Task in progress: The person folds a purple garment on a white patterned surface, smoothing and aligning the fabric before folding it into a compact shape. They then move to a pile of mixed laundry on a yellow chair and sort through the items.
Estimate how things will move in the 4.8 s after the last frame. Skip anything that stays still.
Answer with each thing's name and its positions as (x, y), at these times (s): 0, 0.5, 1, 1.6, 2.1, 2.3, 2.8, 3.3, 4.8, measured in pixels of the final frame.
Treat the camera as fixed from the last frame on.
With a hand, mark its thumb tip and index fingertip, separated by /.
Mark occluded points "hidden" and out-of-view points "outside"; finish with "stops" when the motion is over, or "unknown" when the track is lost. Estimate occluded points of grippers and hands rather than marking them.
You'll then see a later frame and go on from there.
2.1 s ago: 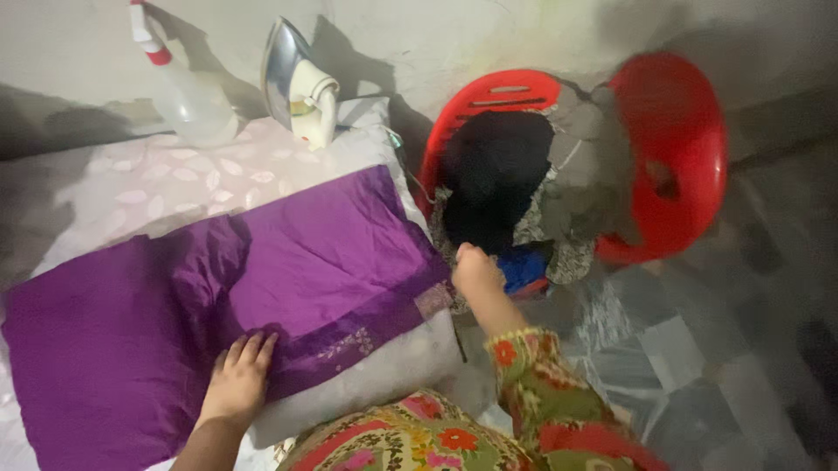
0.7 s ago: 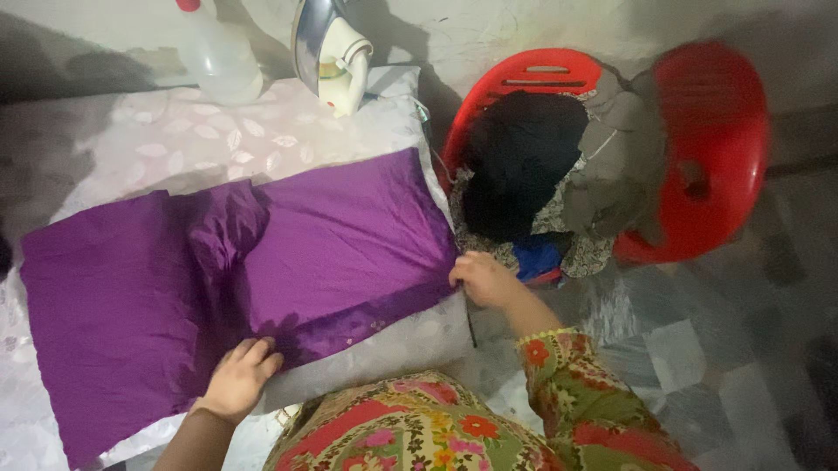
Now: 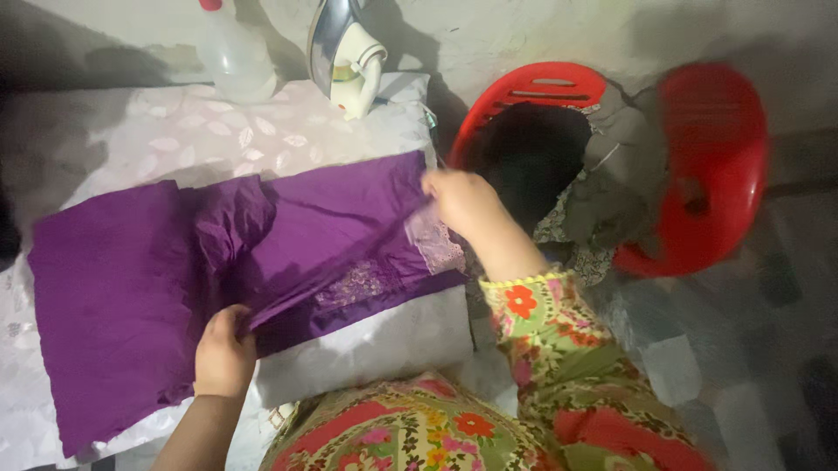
purple garment: (236, 288) (240, 284) (236, 279) (260, 273) (239, 266) (272, 252) (341, 240) (336, 245) (301, 254)
left hand: (246, 333)/(245, 314) (279, 333)/(288, 316) (313, 355)/(314, 303) (150, 333)/(138, 309) (112, 329)/(78, 290) (215, 303)/(162, 231) (334, 291)/(316, 223) (339, 292)/(315, 235) (306, 277)/(251, 224)
right hand: (440, 194)/(431, 191) (467, 243)/(458, 235) (370, 252)/(362, 215) (352, 184)/(378, 144) (183, 287)/(192, 230) (263, 272)/(266, 238) (378, 223)/(380, 218) (294, 212)/(283, 176) (333, 246)/(322, 241)

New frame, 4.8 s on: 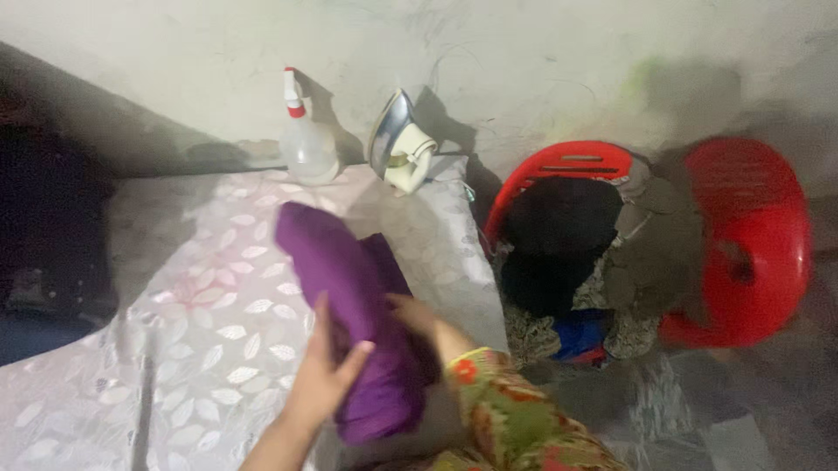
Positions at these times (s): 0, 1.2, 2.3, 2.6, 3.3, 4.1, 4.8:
purple garment: (356, 321) (411, 278) hidden hidden hidden hidden hidden
left hand: (367, 345)/(320, 295) (455, 377)/(445, 328) outside outside outside outside outside
right hand: (382, 312)/(370, 306) outside/(496, 430) outside outside outside outside outside

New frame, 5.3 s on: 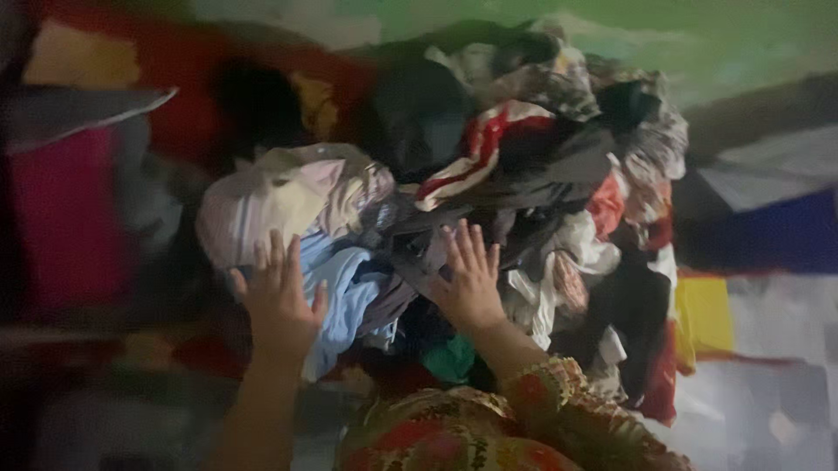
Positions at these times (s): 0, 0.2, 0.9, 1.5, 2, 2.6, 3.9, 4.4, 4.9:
dark grey garment: (504, 196) (504, 196) (504, 196) (546, 168) (464, 283) (487, 278) hidden hidden hidden
red and white striped garment: (478, 150) (478, 150) (478, 150) (478, 150) (479, 150) (477, 153) (420, 248) (442, 216) (399, 232)
olive patterned garment: hidden hidden (578, 92) (578, 92) (578, 92) (578, 92) (505, 241) (477, 293) (564, 309)
navy blue garment: hidden hidden hidden hidden (533, 181) (536, 193) (547, 163) (519, 202) (520, 221)
left hand: (319, 284)/(289, 237) (356, 267)/(336, 217) (455, 229)/(452, 180) (480, 216)/(476, 174) (496, 212)/(497, 170) (508, 210)/(507, 160) (463, 305)/(448, 292) (501, 252)/(500, 203) (465, 273)/(450, 268)
right hand: (430, 281)/(450, 227) (444, 275)/(469, 226) (536, 271)/(570, 230) (541, 184)/(597, 171) (497, 299)/(495, 279) (531, 186)/(584, 161) (490, 257)/(493, 240) (467, 315)/(464, 308) (451, 353)/(442, 337)

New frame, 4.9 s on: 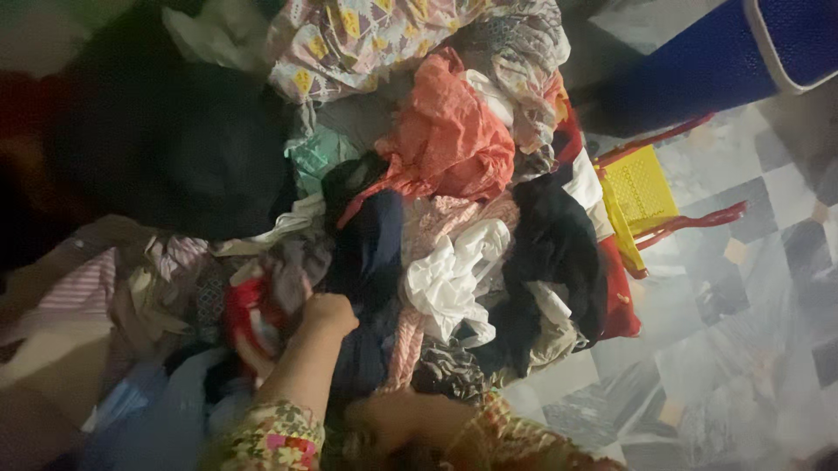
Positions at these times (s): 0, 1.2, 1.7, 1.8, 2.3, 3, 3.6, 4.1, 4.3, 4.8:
red and white striped garment: (251, 314) (251, 314) (251, 314) (251, 314) hidden hidden (188, 388) (195, 394) (198, 397) (204, 371)
navy blue garment: (367, 275) (336, 296) (397, 279) (397, 279) (397, 279) (397, 279) (397, 279) (308, 301) (314, 294) (351, 315)
black long-sleeved garment: (557, 249) (557, 249) (557, 249) (560, 256) (459, 275) (434, 285) (479, 205) (522, 214) stops
pink patterned garment: (432, 235) (465, 284) (459, 269) (459, 269) (459, 269) (459, 269) (459, 269) (459, 269) (459, 269) hidden
white garment: (456, 277) (488, 324) (475, 318) stops
grey-mauve garment: (301, 268) (301, 268) (301, 268) (301, 268) (301, 268) (301, 268) (259, 319) (247, 324) (245, 337) (270, 302)
left hand: (356, 319)/(340, 315) (331, 327)/(308, 335) (390, 271)/(381, 227) (390, 272)/(381, 227) (427, 270)/(395, 212) (359, 279)/(342, 238) (292, 318)/(217, 289) (264, 348)/(205, 312) (268, 343)/(201, 312) (289, 326)/(228, 281)
right hand: (367, 452)/(354, 424) (437, 357)/(439, 347) (465, 263)/(505, 211) (502, 245)/(559, 206) (382, 322)/(380, 295) (410, 365)/(388, 293) (515, 257)/(542, 237) (338, 377)/(357, 301) (353, 351)/(355, 312) (415, 269)/(432, 222)

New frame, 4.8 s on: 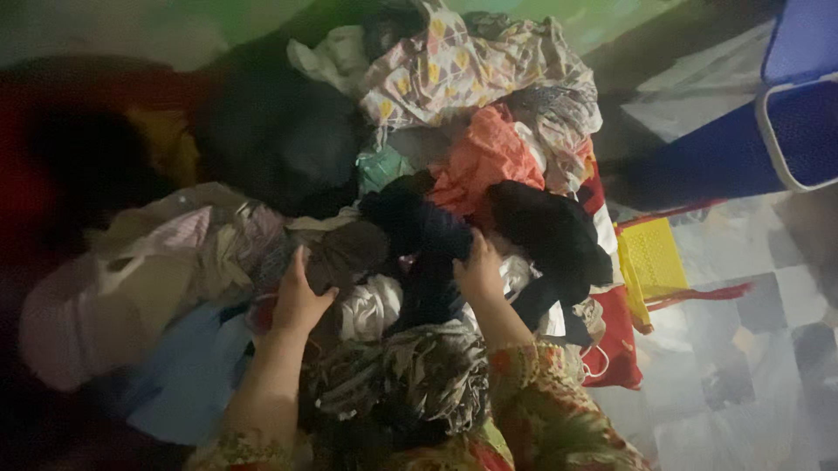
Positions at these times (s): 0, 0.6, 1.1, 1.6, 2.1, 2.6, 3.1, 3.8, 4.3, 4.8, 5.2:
red and white striped garment: (266, 311) (269, 318) (270, 322) (284, 322) (284, 324) (285, 289) (373, 209) (370, 160) stops
olive patterned garment: (406, 373) (393, 384) (430, 230) (446, 222) stops
navy blue garment: (426, 249) (374, 350) (374, 350) (374, 350) (406, 277) (432, 259) stops
grey-mauve garment: (343, 255) (324, 279) (324, 279) (324, 279) (314, 269) (308, 273) hidden hidden hidden hidden hidden
cream garment: (369, 307) (369, 307) (369, 307) (369, 307) (369, 307) (345, 292) (381, 259) (352, 235) stops
light blue shirt: (190, 373) (190, 373) (190, 373) (190, 373) (190, 373) (190, 373) (190, 373) (220, 368) (224, 352) (234, 330) (238, 364)
charcoal cloth: hidden hidden hidden hidden hidden hidden hidden hidden hidden (71, 433) (91, 348)
left hand: (339, 290)/(301, 243) (347, 403)/(301, 341) (345, 417)/(304, 351) (310, 394)/(261, 343) (317, 373)/(255, 335) (315, 327)/(313, 326) (291, 340)/(248, 322) (226, 379)/(180, 368) (193, 420)/(145, 420) (203, 386)/(180, 380) (279, 361)/(269, 330)
right hand: (451, 263)/(472, 227) (403, 379)/(390, 356) (491, 199)/(511, 178) (380, 398)/(366, 370) (470, 217)/(470, 175) (318, 373)/(293, 318) (431, 217)/(444, 200) (276, 388)/(241, 341) (305, 308)/(305, 293) (303, 302)/(282, 260) (243, 312)/(249, 271)

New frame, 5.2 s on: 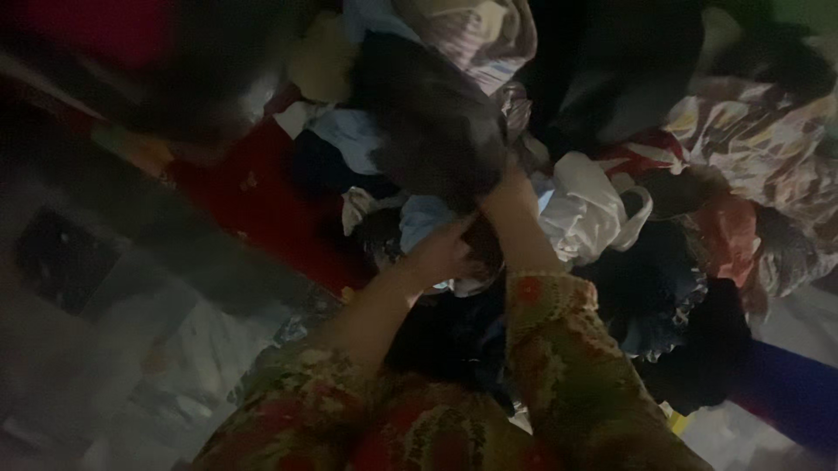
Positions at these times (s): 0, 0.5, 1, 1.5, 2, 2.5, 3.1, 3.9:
light blue shirt: (432, 220) (493, 201) (493, 201) (493, 201) (493, 201) (493, 201) (493, 201) hidden
charcoal cloth: (432, 118) (550, 156) (573, 156) (573, 156) (573, 156) (573, 156) (573, 156) hidden
pink and beige striped cloth: (471, 37) (471, 37) (471, 37) (471, 37) (484, 37) (426, 161) (402, 199) (405, 197)
left hand: (483, 257)/(487, 220) (392, 241)/(360, 201) (369, 224)/(330, 183) (364, 142)/(336, 76) (352, 98)/(326, 27) (421, 147)/(402, 60) (386, 222)/(383, 186) (442, 138)/(453, 99)
right hand: (473, 183)/(504, 154) (571, 206)/(580, 207) (555, 204)/(620, 171) (416, 175)/(424, 119) (443, 65)/outside (382, 205)/(405, 170) (429, 160)/(468, 122) (450, 147)/(455, 145)

